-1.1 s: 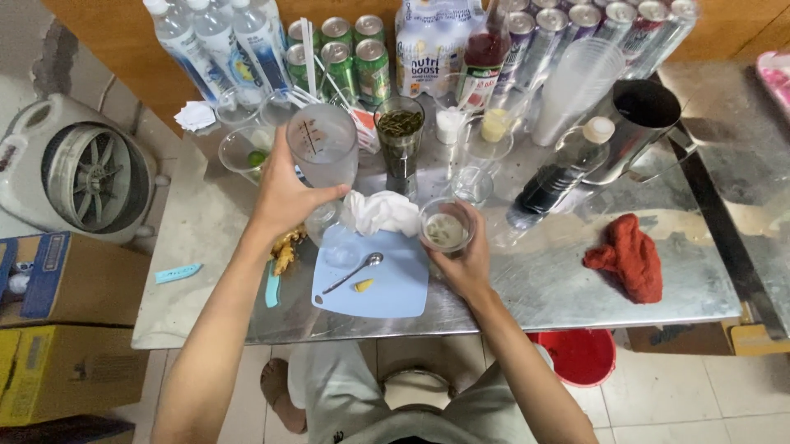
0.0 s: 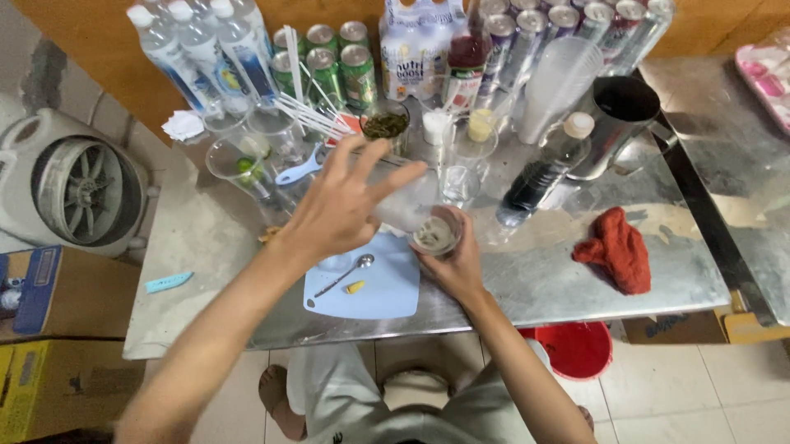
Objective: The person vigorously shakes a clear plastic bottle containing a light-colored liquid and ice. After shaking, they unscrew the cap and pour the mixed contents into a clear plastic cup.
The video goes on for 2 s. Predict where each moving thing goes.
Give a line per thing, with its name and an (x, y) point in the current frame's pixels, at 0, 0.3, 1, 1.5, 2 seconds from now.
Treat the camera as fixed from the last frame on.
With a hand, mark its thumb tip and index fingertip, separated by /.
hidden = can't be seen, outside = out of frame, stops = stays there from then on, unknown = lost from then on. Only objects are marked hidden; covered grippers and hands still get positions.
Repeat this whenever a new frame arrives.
clear plastic shaker bottle: (393, 195) (407, 191) (410, 177) (411, 193) (399, 207)
left hand: (371, 208)/(417, 165) (390, 197)/(470, 201) (382, 191)/(463, 191) (394, 209)/(417, 157) (403, 222)/(393, 168)
right hand: (410, 246)/(447, 205) (411, 251)/(448, 208) (410, 246)/(448, 206) (409, 244)/(451, 200) (453, 259)/(488, 212)

